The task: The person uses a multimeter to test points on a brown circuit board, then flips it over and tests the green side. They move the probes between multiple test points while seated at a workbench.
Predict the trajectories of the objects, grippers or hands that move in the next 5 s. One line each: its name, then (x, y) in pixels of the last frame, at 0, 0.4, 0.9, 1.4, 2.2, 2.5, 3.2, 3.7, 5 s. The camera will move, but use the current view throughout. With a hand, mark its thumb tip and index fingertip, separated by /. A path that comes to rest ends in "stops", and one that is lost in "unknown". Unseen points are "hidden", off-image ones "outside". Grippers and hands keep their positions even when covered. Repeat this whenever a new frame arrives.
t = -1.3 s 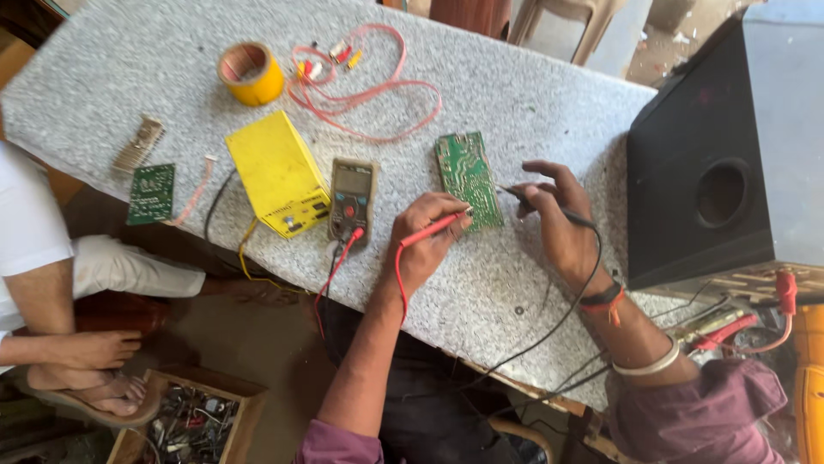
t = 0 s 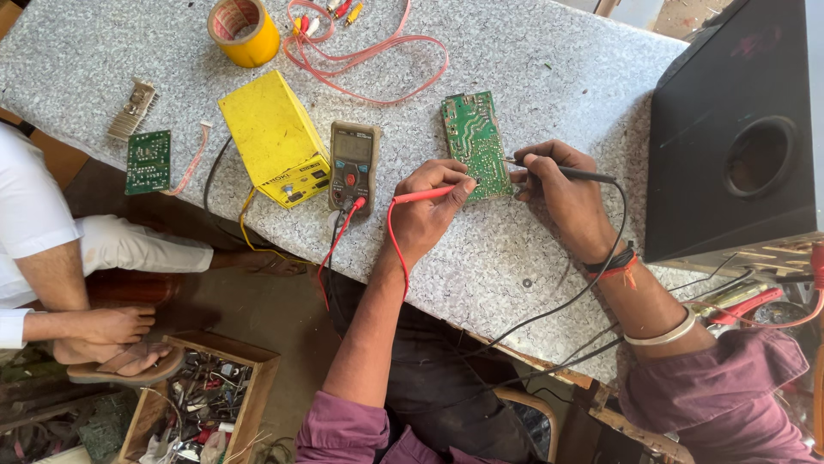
red multimeter probe: (427, 195) (428, 194) (423, 187) (419, 181) (408, 173) stops
black multimeter probe: (566, 173) (566, 171) (567, 169) (568, 168) (568, 169) (571, 170) (541, 187) (542, 188) (562, 172)
left hand: (473, 185)/(466, 182) (473, 183)/(467, 181) (465, 175)/(462, 177) (458, 168)/(460, 169) (451, 167)/(453, 174) (447, 170)/(450, 176) (459, 168)/(460, 174) stops
right hand: (531, 156)/(516, 158) (530, 157)/(515, 160) (534, 158)/(519, 159) (534, 157)/(520, 159) (536, 157)/(522, 159) (538, 157)/(522, 159) (512, 186)/(512, 170) (513, 188)/(512, 176) (538, 165)/(529, 161)

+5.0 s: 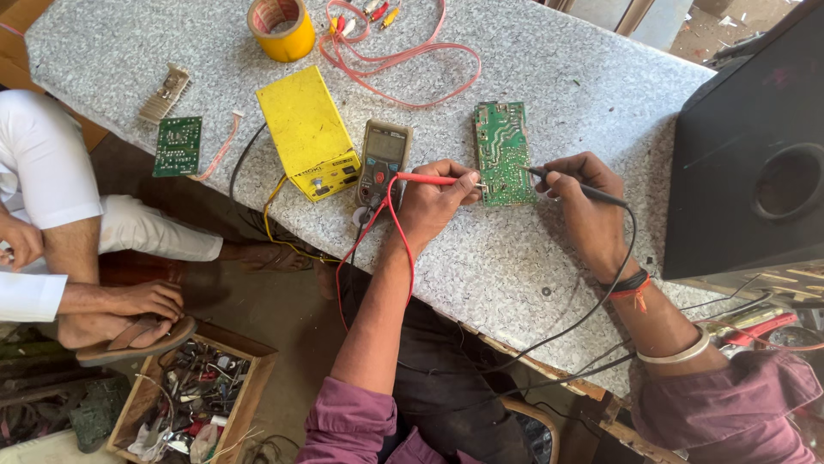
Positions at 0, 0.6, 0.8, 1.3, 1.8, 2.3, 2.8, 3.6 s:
black multimeter probe: (579, 187) (578, 193) (577, 197) (582, 196) (572, 190) (593, 171) (588, 172) (580, 166)
right hand: (556, 179)/(547, 174) (556, 187)/(544, 184) (555, 189)/(546, 190) (558, 188)/(551, 194) (550, 181)/(539, 179) (571, 160)/(563, 157) (566, 161)/(556, 159) (567, 157)/(554, 149)

